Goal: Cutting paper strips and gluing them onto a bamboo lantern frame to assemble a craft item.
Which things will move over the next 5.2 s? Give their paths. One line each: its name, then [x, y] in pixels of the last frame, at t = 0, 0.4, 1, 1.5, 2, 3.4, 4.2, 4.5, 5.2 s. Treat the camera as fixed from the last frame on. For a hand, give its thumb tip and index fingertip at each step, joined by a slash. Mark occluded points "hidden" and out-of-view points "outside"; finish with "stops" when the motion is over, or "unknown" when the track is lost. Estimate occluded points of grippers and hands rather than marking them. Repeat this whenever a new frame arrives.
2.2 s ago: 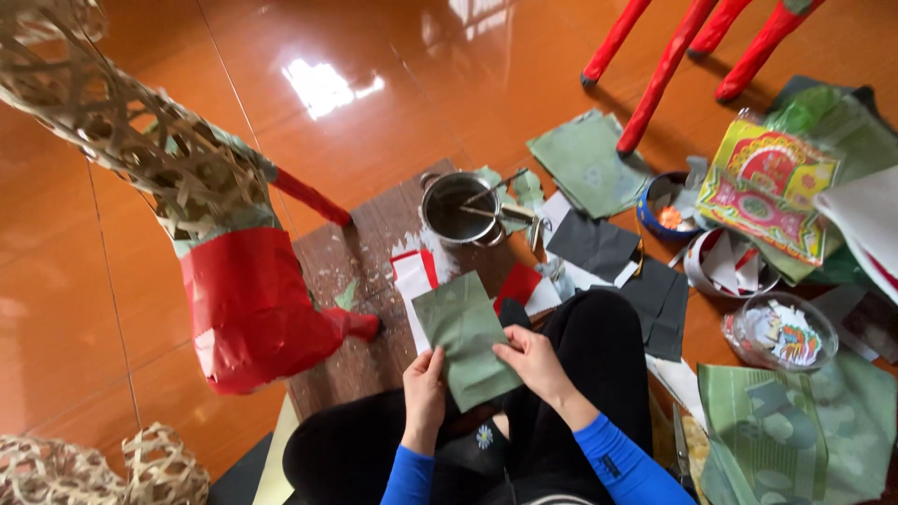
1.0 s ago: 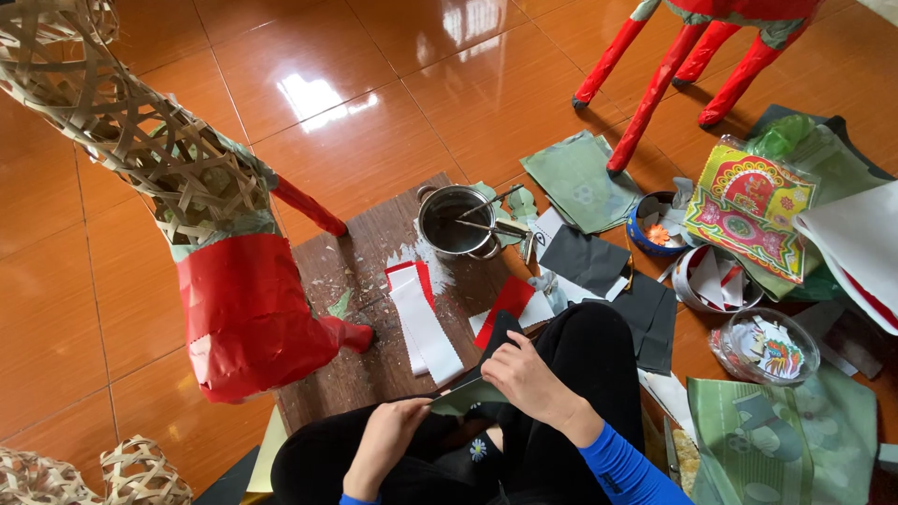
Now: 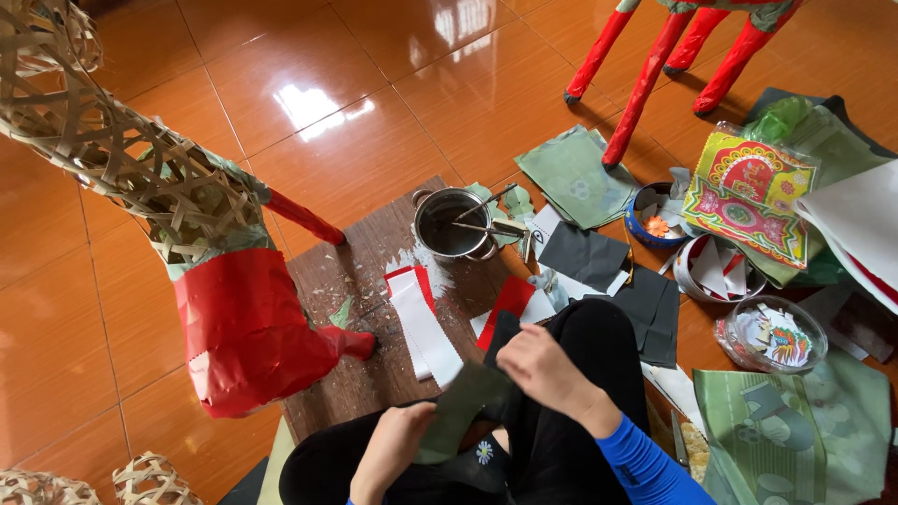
green paper piece: [460, 410] [459, 362] [482, 387] [479, 394] [484, 395] [485, 379] [474, 429] [481, 418] [458, 373]
left hand: [428, 426]/[438, 416] [432, 386]/[439, 373] [439, 390]/[445, 386] [437, 394]/[443, 386] [438, 398]/[453, 398] [461, 375]/[451, 373] [457, 404]/[451, 400] [459, 398]/[456, 383] [458, 383]/[450, 365]
right hand: [503, 365]/[504, 367] [484, 379]/[471, 365] [506, 369]/[495, 357] [496, 368]/[478, 352] [508, 350]/[483, 338] [485, 352]/[487, 356] [486, 396]/[489, 397] [482, 388]/[482, 383] [464, 362]/[465, 352]

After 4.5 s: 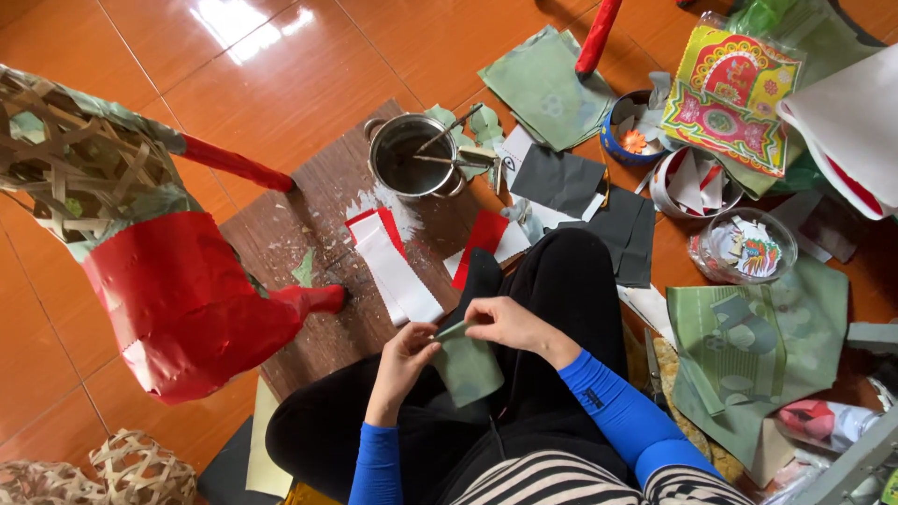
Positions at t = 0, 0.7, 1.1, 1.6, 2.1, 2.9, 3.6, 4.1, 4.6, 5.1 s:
green paper piece: [467, 365] [441, 323] [417, 316] [422, 285] [434, 278] [449, 293] [473, 310] [452, 321] [476, 325] [531, 359]
black-handled pinking shears: [655, 379] [655, 379] [655, 379] [644, 343] [506, 388] [501, 376] [512, 351] [612, 299] [702, 322] [695, 349]
left hand: [443, 347]/[439, 332] [442, 333]/[432, 315] [415, 321]/[407, 316] [419, 292]/[417, 291] [426, 286]/[430, 291] [444, 305]/[448, 301] [473, 316]/[468, 314] [441, 329]/[439, 323] [459, 328]/[458, 327] [525, 353]/[522, 361]
right hand: [467, 336]/[466, 331] [446, 313]/[447, 302] [626, 341]/[626, 340] [619, 371]/[658, 323] [535, 419]/[495, 384] [524, 381]/[481, 367] [553, 352]/[494, 356] [587, 330]/[602, 304] [672, 377]/[673, 376] outside

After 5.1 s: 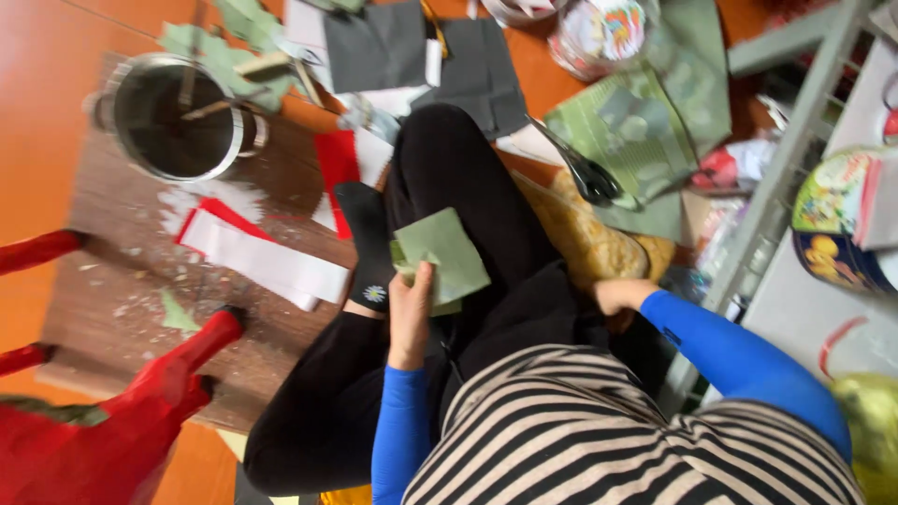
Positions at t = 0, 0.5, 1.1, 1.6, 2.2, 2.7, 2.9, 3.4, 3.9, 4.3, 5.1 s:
green paper piece: [439, 260] [436, 256] [463, 228] [469, 239] [409, 226] [355, 217] [341, 213] [385, 231] [389, 245] [403, 240] [375, 259]
black-handled pinking shears: [578, 167] [578, 167] [578, 167] [571, 168] [566, 162] [565, 149] [530, 152] [433, 304] [426, 295] [428, 293] [425, 320]
left hand: [429, 260]/[433, 265] [397, 237]/[422, 248] [424, 251]/[429, 262] [440, 244]/[436, 231] [394, 246]/[392, 238] [352, 249]/[346, 240] [339, 253]/[331, 240] [370, 273]/[364, 254] [360, 276]/[350, 249] [383, 276]/[354, 232] [381, 316]/[379, 282]
right hand: [617, 309]/[612, 303] [465, 248]/[438, 233] [600, 181]/[592, 191] [586, 175]/[587, 176] [579, 167]/[579, 148] [583, 155]/[576, 115] [560, 172]/[554, 106] [494, 307]/[453, 242] [480, 299]/[448, 257] [462, 303]/[431, 253] [467, 335]/[439, 291]

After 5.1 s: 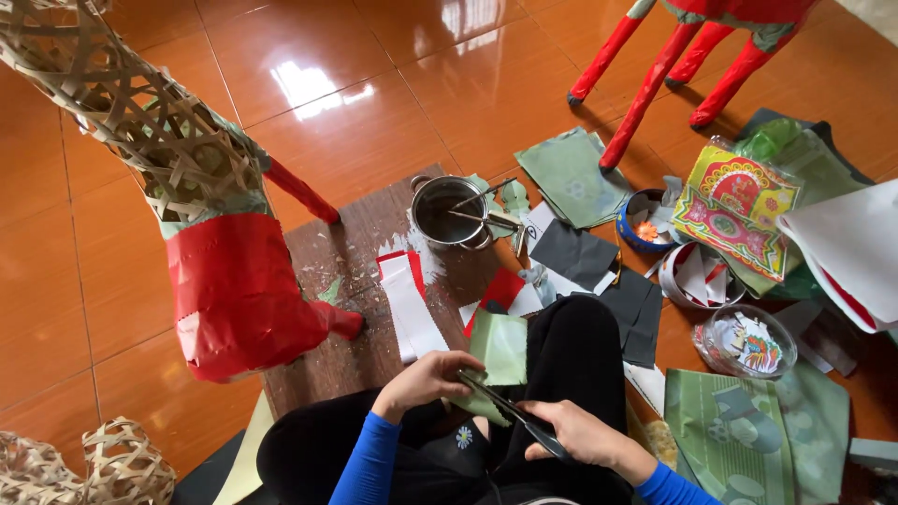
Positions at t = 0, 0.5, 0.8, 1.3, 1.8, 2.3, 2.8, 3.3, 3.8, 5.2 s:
green paper piece: [494, 353] [492, 344] [468, 324] [460, 327] [417, 317] [427, 325] [408, 321] [412, 320] [421, 314] [399, 304]
green paper offcut: hidden [488, 404] [484, 385] [551, 378] hidden hidden hidden hidden hidden hidden
black-handled pinking shears: [512, 412] [595, 391] [675, 448] [686, 455] stops
wooden glue brush: [470, 216] [470, 216] [470, 216] [470, 216] [470, 216] [462, 215] [443, 236] [441, 306] [388, 325] [404, 324]
left hand: [465, 396]/[484, 371] [476, 395]/[488, 364] [467, 382]/[472, 345] [462, 366]/[465, 348] [417, 347]/[389, 325] [415, 346]/[413, 339] [406, 341]/[403, 339] [406, 339]/[403, 338] [411, 345]/[418, 341] [397, 351]/[386, 329]
right hand: [524, 460]/[518, 414] [591, 435]/[593, 388] [682, 473]/[692, 489] [570, 371]/[572, 337] [651, 329]/[655, 307] [488, 226]/[483, 222] [496, 262]/[484, 250] [470, 313]/[463, 305] [452, 353]/[432, 338] [457, 355]/[439, 343]

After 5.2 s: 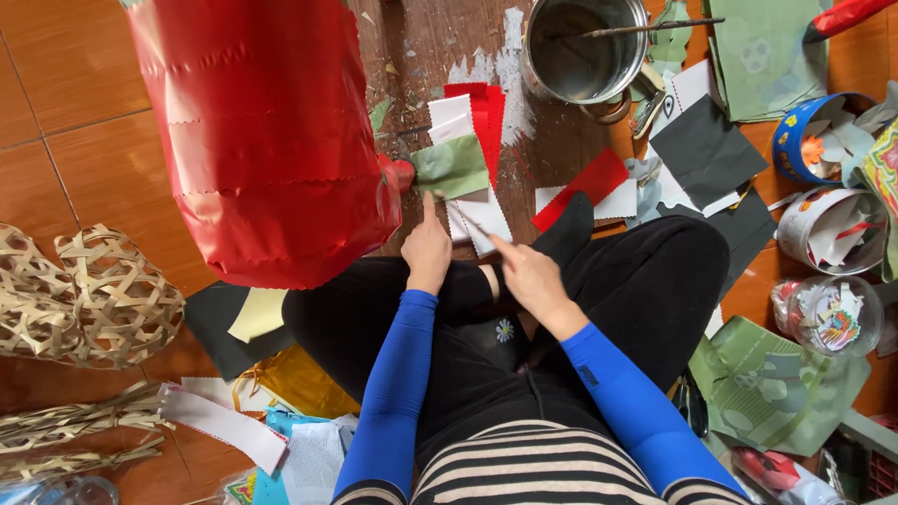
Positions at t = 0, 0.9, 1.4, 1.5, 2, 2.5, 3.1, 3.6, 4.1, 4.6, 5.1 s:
green paper piece: [450, 167] [452, 173] [452, 172] [454, 171] [456, 178] [462, 184] [466, 204] [476, 235] [431, 252] outside outside
wooden glue brush: [474, 224] [512, 177] [493, 217] [459, 212] [502, 202] [549, 168] [595, 111] stops
left hand: [434, 224]/[427, 193] [441, 230]/[429, 197] [440, 231]/[429, 197] [441, 231]/[430, 198] [445, 233]/[432, 200] [446, 227]/[438, 199] [433, 222]/[429, 210] [430, 253]/[431, 239] [398, 234]/[402, 199] outside outside
right hand: [509, 260]/[491, 238] [543, 226]/[532, 203] [507, 230]/[491, 218] [504, 242]/[480, 227] [535, 244]/[521, 223] [559, 192]/[552, 172] [483, 248]/[475, 241] [458, 229]/[453, 200] [451, 151]/[438, 139] outside outside

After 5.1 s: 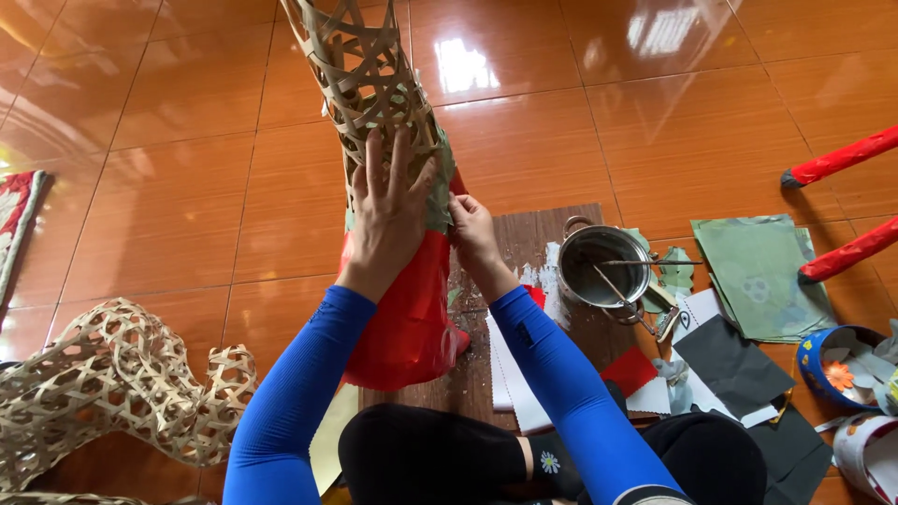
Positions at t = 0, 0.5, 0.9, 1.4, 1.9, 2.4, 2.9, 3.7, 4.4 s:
wooden glue brush: [613, 286] [613, 286] [613, 286] [613, 286] [613, 286] [613, 286] [615, 273] [585, 304] [517, 309]
white paper strip: [516, 379] [516, 379] [516, 379] [516, 379] [530, 351] [537, 341] [531, 343] [515, 327] [509, 324]
left hand: [412, 190]/[435, 160] [401, 193]/[438, 156] [420, 190]/[457, 164] [515, 370]/[499, 376] [511, 367]/[500, 374] [520, 355]/[516, 375] [517, 360]/[516, 363] [506, 348]/[494, 342] [509, 373]/[511, 366]
right hand: [448, 193]/[447, 205] [454, 198]/[449, 176] [462, 274]/[467, 240] [555, 425]/[563, 432] [530, 414]/[534, 380] [532, 384]/[531, 379] [611, 296]/[616, 297] [604, 351]/[596, 330] [549, 357]/[537, 333]

